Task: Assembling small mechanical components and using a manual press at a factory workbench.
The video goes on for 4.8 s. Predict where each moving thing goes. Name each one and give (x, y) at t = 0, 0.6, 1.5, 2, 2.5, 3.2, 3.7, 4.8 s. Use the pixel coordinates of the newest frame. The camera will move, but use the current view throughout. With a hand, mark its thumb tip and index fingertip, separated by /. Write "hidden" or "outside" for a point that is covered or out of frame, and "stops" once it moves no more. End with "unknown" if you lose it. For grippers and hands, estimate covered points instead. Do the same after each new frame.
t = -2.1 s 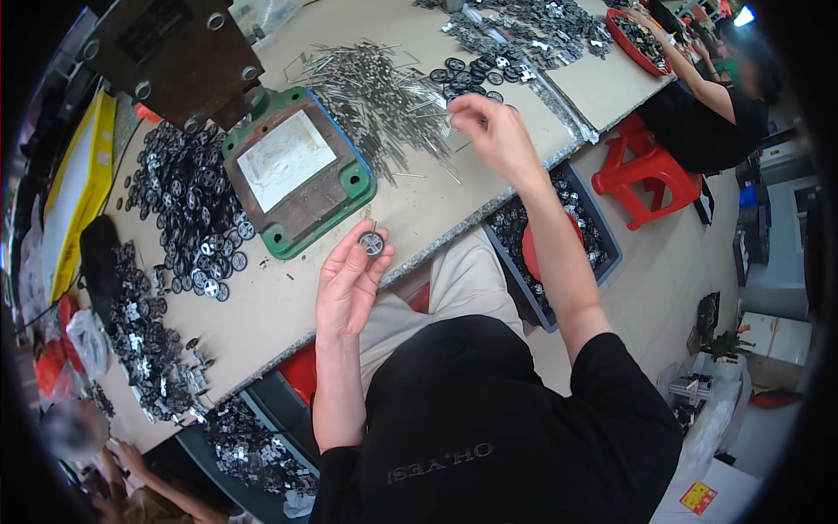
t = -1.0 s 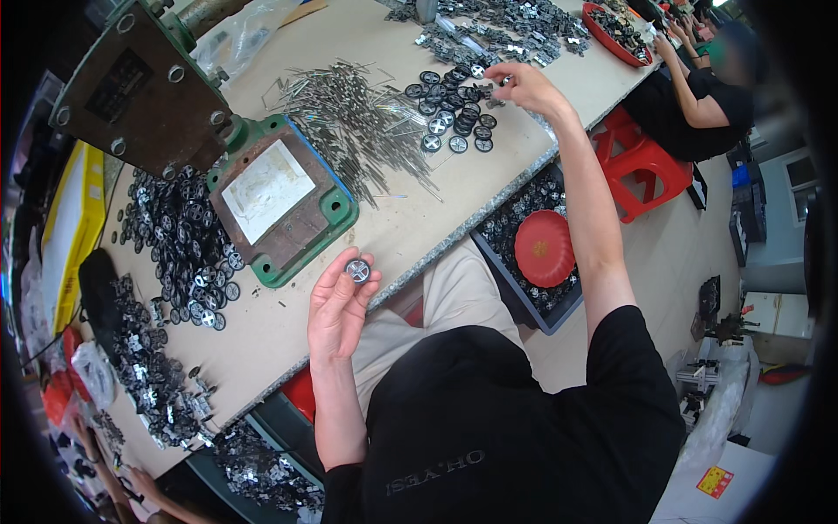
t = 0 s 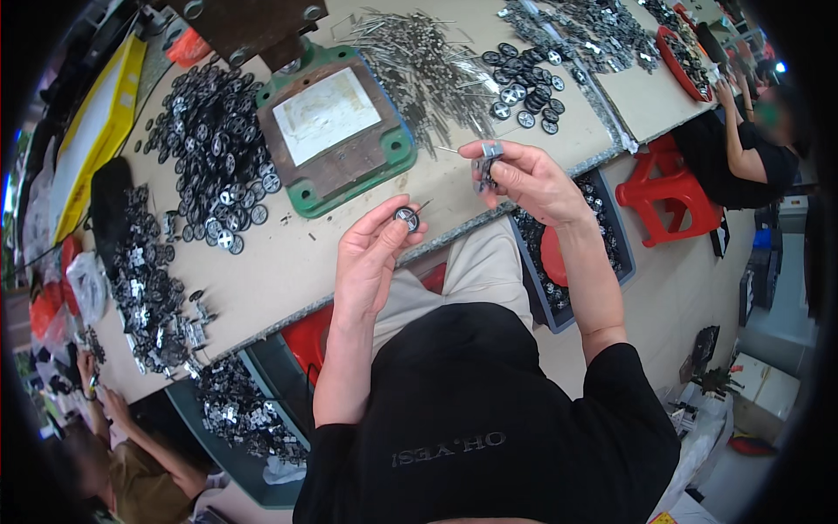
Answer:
black toy wheel on a metal axle: (406, 219) (414, 226) (416, 229) (415, 220) (425, 222) (406, 222) (411, 221) (412, 228)
grey metal chassis piece: (486, 168) (465, 197) (465, 202) (457, 179) (441, 202) (423, 203) (432, 200) (438, 218)
black toy wheel: hidden hidden hidden hidden hidden (500, 111) (450, 182) (462, 210)
left hand: (400, 222)/(405, 197) (407, 226)/(413, 205) (410, 229)/(413, 208) (418, 226)/(414, 201) (433, 233)/(421, 202) (397, 223)/(408, 203) (410, 224)/(412, 202) (422, 238)/(414, 209)
right hand: (494, 170)/(467, 154) (473, 195)/(458, 184) (470, 224)/(455, 193) (467, 199)/(456, 167) (450, 217)/(439, 191) (503, 115)/(491, 98) (459, 192)/(451, 180) (466, 217)/(455, 195)

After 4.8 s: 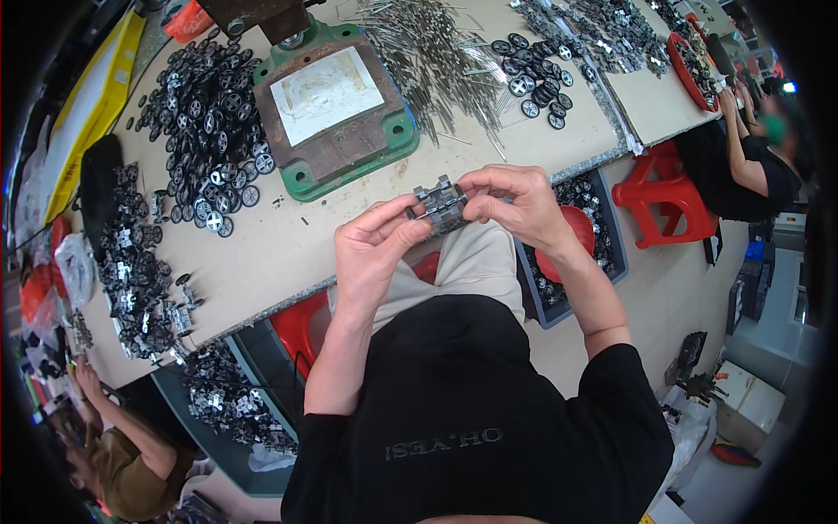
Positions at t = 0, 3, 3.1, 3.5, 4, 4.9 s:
grey metal chassis piece: (440, 206) (127, 161) (97, 224) hidden hidden hidden
black toy wheel: hidden hidden hidden (221, 182) (253, 191) (409, 216)
thin metal axle: hidden hidden hidden hidden (443, 141) (419, 212)
left hand: (422, 226)/(416, 195) (139, 167)/(125, 156) (104, 219)/(87, 212) (232, 169)/(213, 156) (251, 188)/(249, 166) (400, 214)/(405, 187)

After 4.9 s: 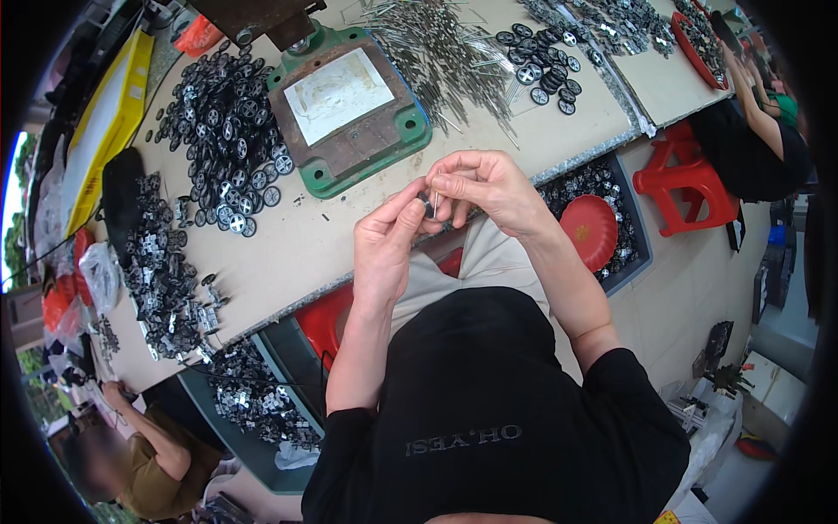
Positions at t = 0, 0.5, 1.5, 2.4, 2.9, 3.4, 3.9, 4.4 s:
black toy wheel: (427, 208) (424, 205) (415, 196) (416, 197) (426, 193) (417, 199) (422, 198) (424, 204)
thin metal axle: (435, 203) (432, 190) (431, 192) (440, 187) (444, 184) stops
grey metal chassis piece: hidden hidden hidden (542, 9) (513, 118) (478, 159) (472, 162) (470, 162)
left hand: (418, 207)/(421, 180) (406, 205)/(423, 179) (407, 205)/(418, 178) (404, 197)/(412, 172) (415, 195)/(422, 172) (417, 203)/(416, 178) (425, 205)/(420, 181) (433, 213)/(420, 186)
right hand: (438, 177)/(430, 183) (445, 180)/(434, 173) (438, 200)/(429, 187) (530, 14)/(541, 7) (528, 80)/(482, 91) (485, 167)/(468, 145) stops

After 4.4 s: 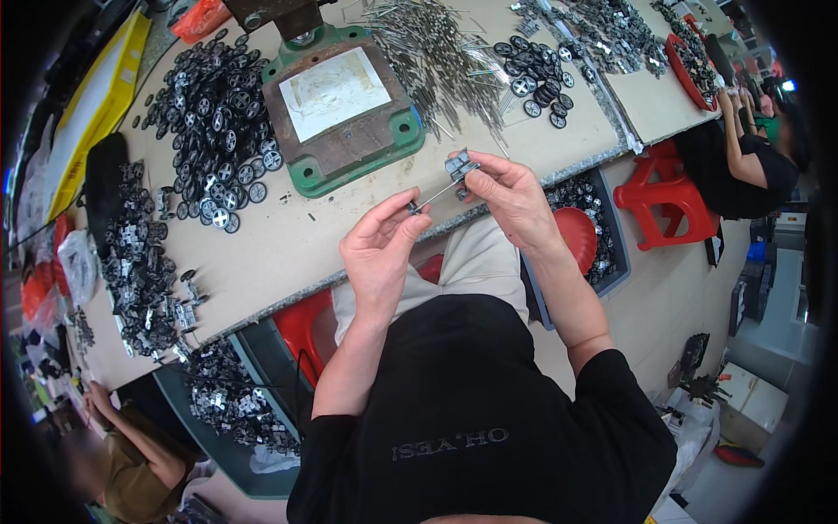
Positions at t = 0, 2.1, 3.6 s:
grey metal chassis piece: (461, 169) (425, 189) (432, 201)
black toy wheel: hidden (512, 43) (459, 190)
left hand: (422, 217)/(410, 189) (404, 200)/(410, 178) (419, 217)/(419, 188)
right hand: (472, 176)/(459, 153) (514, 46)/(519, 35) (463, 203)/(453, 180)

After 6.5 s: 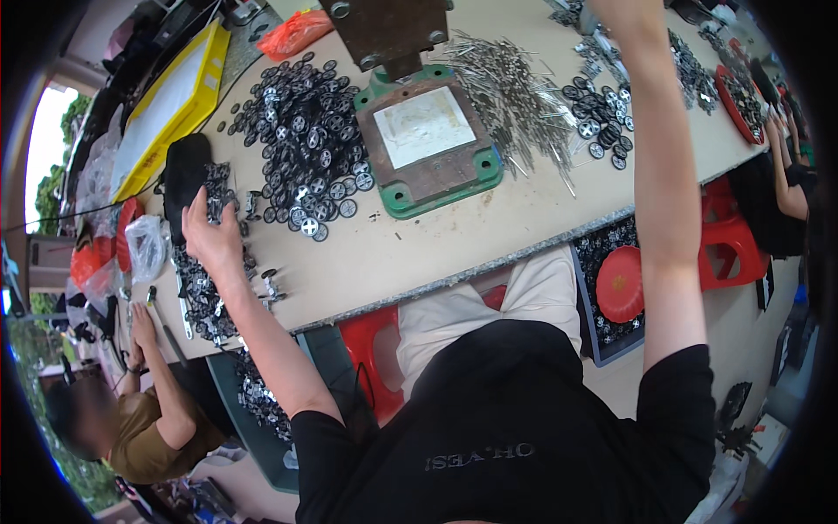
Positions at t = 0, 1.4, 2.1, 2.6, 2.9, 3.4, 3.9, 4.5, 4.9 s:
black toy wheel: hidden (490, 224) (498, 224) (494, 226) (491, 225) (500, 225) (499, 228) stops
thin metal axle: hidden (503, 212) (509, 214) (510, 219) (508, 217) (523, 219) (523, 223) stops
grey metal chassis piece: hidden hidden hidden hidden (597, 61) (559, 195) (553, 204) stops
left hand: (232, 195)/(211, 183) (477, 224)/(491, 201) (486, 227)/(494, 202) (482, 227)/(490, 206) (481, 226)/(489, 205) (498, 230)/(498, 204) (499, 236)/(496, 210) (500, 240)/(502, 218) (502, 241)/(500, 218)
right hand: outside (517, 204)/(507, 197) (517, 220)/(514, 214) (595, 78)/(601, 77) (587, 62)/(607, 65) (557, 203)/(551, 176) (549, 222)/(550, 188) (550, 224)/(549, 188) (550, 221)/(546, 182)

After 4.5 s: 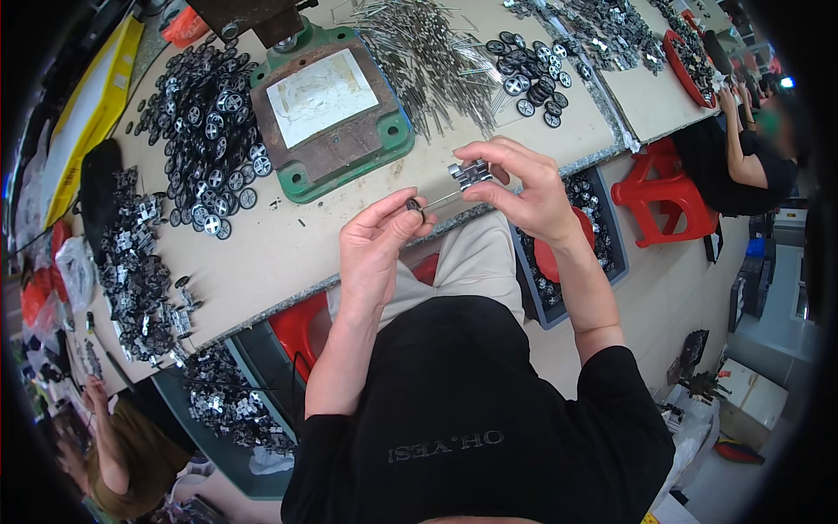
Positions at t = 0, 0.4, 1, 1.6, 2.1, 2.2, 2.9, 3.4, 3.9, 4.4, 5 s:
thin metal axle: (441, 200) (440, 198) (444, 202) (445, 199) (459, 189) (458, 191) (445, 186) (450, 188) (450, 192) (450, 196) (442, 190)
grey metal chassis piece: (471, 174) (472, 171) (467, 183) (446, 191) (437, 190) (438, 189) (432, 190) (433, 193) (433, 196) (432, 198) (425, 193)
black toy wheel: hidden hidden hidden hidden hidden hidden (523, 106) (458, 171) (462, 171) (463, 186) (452, 181)
right hand: (467, 191)/(461, 151) (467, 188)/(458, 144) (461, 198)/(451, 160) (447, 210)/(440, 169) (447, 203)/(445, 179) (453, 200)/(447, 174) (534, 111)/(531, 102) (470, 180)/(464, 166) (471, 180)/(471, 168) (474, 192)/(473, 171) (464, 186)/(457, 163)

